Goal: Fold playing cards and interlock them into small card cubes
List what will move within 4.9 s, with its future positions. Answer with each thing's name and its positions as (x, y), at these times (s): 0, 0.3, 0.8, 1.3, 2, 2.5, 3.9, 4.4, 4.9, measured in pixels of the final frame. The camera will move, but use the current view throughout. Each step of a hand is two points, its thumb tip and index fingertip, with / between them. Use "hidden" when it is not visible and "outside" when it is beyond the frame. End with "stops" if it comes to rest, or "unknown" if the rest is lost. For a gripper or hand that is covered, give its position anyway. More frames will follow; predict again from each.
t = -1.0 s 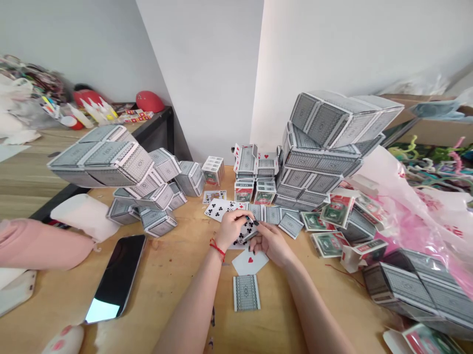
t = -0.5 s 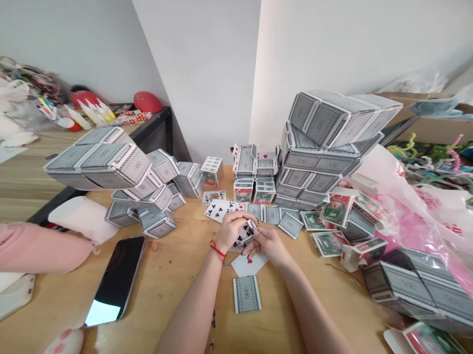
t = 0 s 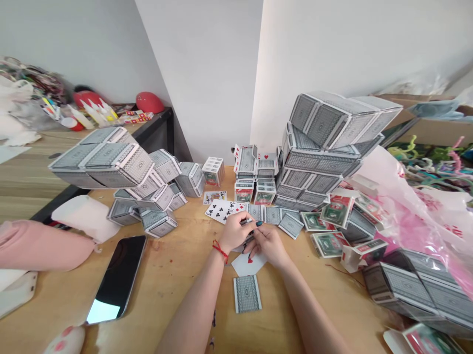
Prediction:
folded clubs playing card: (248, 231) (250, 234) (250, 230) (258, 218) (254, 218) (252, 226) (254, 227) (257, 223) (258, 224)
left hand: (256, 224)/(255, 228) (256, 220)/(256, 226) (251, 213)/(254, 224) (258, 218)/(255, 211) (251, 214)/(251, 214) (249, 215)/(254, 213) (250, 213)/(252, 206) (253, 218)/(258, 215) (253, 219)/(259, 212)
right hand: (252, 229)/(251, 237) (251, 228)/(251, 235) (252, 226)/(251, 239) (268, 218)/(262, 217) (261, 221)/(263, 209) (257, 222)/(262, 225) (257, 223)/(257, 222) (265, 220)/(268, 218) (266, 222)/(265, 218)

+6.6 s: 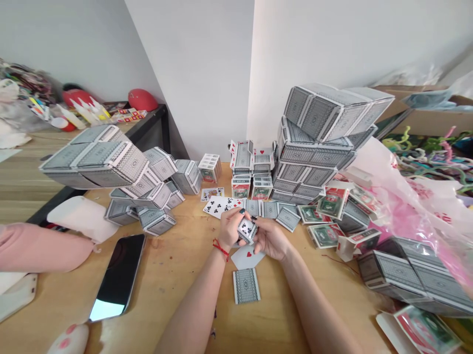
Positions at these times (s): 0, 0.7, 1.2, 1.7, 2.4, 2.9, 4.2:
left hand: (244, 213)/(248, 223) (246, 208)/(246, 201) (253, 213)/(252, 212) (254, 210)/(253, 210) (253, 213)/(255, 208) (247, 206)/(249, 204) (248, 208)/(244, 220)
right hand: (253, 222)/(248, 224) (252, 217)/(245, 219) (250, 221)/(245, 222) (252, 222)/(247, 226) (250, 220)/(251, 237) (253, 217)/(253, 234) (260, 216)/(259, 224)

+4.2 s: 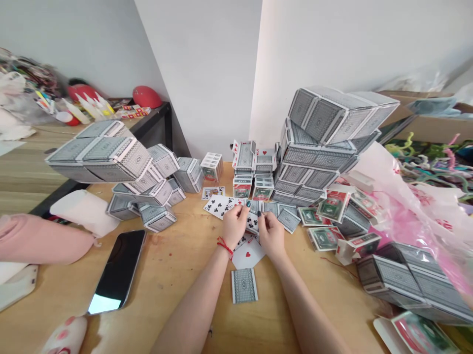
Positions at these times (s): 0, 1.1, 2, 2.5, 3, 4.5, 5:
folded clubs playing card: (252, 222) (264, 221) (267, 226) (265, 224) (257, 223) (258, 212) (258, 222)
left hand: (248, 208)/(245, 220) (263, 218)/(256, 230) (267, 223)/(259, 235) (260, 217)/(254, 230) (255, 211)/(252, 222) (251, 212)/(253, 211) (254, 218)/(260, 220)
right hand: (260, 216)/(259, 224) (264, 213)/(264, 218) (269, 213)/(268, 220) (273, 210)/(268, 219) (265, 212)/(265, 225) (259, 215)/(261, 214) (263, 214)/(260, 216)

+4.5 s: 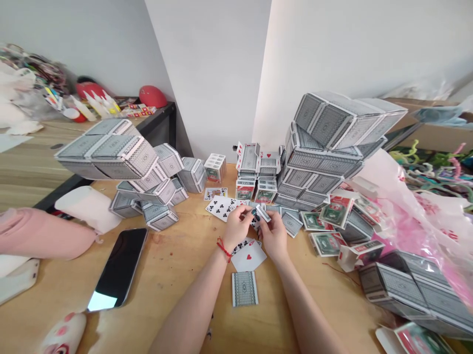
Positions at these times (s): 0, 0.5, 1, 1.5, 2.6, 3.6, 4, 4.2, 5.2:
folded clubs playing card: (260, 214) (260, 224) (259, 226) (255, 229) (260, 220) (257, 223) (262, 222) (265, 222) (268, 227)
left hand: (253, 214)/(256, 213) (256, 220)/(262, 222) (257, 214)/(256, 216) (252, 212)/(254, 220) (253, 218)/(259, 221) (252, 209)/(251, 220) (256, 214)/(253, 226) (259, 217)/(256, 228) (266, 225)/(262, 238)
right hand: (261, 218)/(263, 216) (265, 217)/(262, 219) (267, 218)/(266, 229) (261, 223)/(261, 234) (267, 216)/(268, 208) (263, 218)/(261, 224) (271, 215)/(268, 220) (266, 215)/(267, 219) (271, 216)/(268, 224)

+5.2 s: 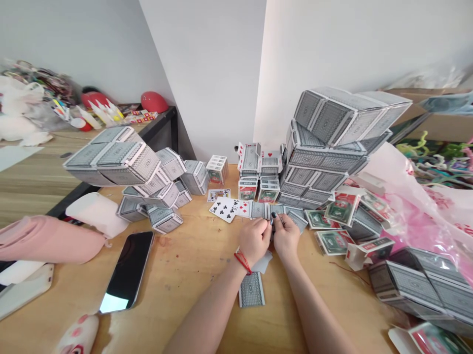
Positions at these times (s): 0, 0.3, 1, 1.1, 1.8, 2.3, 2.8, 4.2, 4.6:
folded clubs playing card: (272, 226) (269, 222) (260, 212) (260, 212) (258, 214) (257, 224) (257, 226) (266, 221) (265, 228)
left hand: (270, 225)/(267, 237) (262, 219)/(259, 232) (252, 210)/(254, 211) (256, 212)/(256, 204) (250, 209)/(252, 214) (258, 214)/(256, 215) (251, 212)/(254, 218) (261, 217)/(261, 225) (253, 214)/(256, 218)
right hand: (275, 215)/(273, 224) (276, 212)/(271, 220) (270, 213)/(267, 221) (271, 212)/(267, 220) (266, 215)/(263, 219) (262, 222)/(258, 226) (260, 223)/(255, 224) (272, 216)/(270, 228) (274, 214)/(271, 226)

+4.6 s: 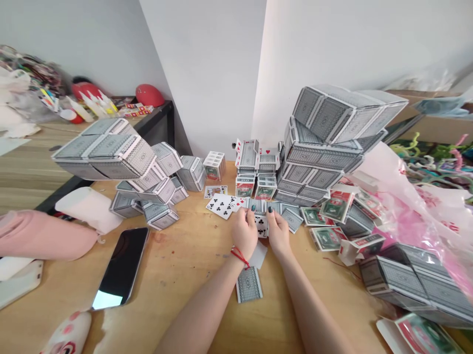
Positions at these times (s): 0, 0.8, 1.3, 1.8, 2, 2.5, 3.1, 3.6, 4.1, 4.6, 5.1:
folded clubs playing card: (262, 225) (265, 220) (262, 219) (262, 217) (265, 212) (271, 214) (272, 212) (266, 214) (263, 215) (263, 217) (264, 212)
second folded clubs playing card: hidden hidden hidden (250, 205) (250, 198) (264, 216) (264, 213) hidden hidden hidden hidden
left hand: (250, 211)/(253, 215) (260, 214)/(265, 205) (254, 210)/(262, 206) (243, 204)/(246, 200) (240, 203)/(239, 196) (272, 229)/(267, 223) (265, 225)/(263, 201) (260, 225)/(266, 205) (258, 226)/(264, 208) (262, 223)/(265, 208) (262, 222)/(264, 210)
right hand: (271, 211)/(267, 223) (269, 209)/(257, 210) (266, 209)/(257, 211) (268, 207)/(258, 208) (274, 206)/(264, 206) (275, 208)/(269, 208) (282, 206)/(272, 206) (271, 209)/(267, 206) (267, 209)/(266, 205) (266, 211)/(267, 206) (261, 214)/(268, 207)

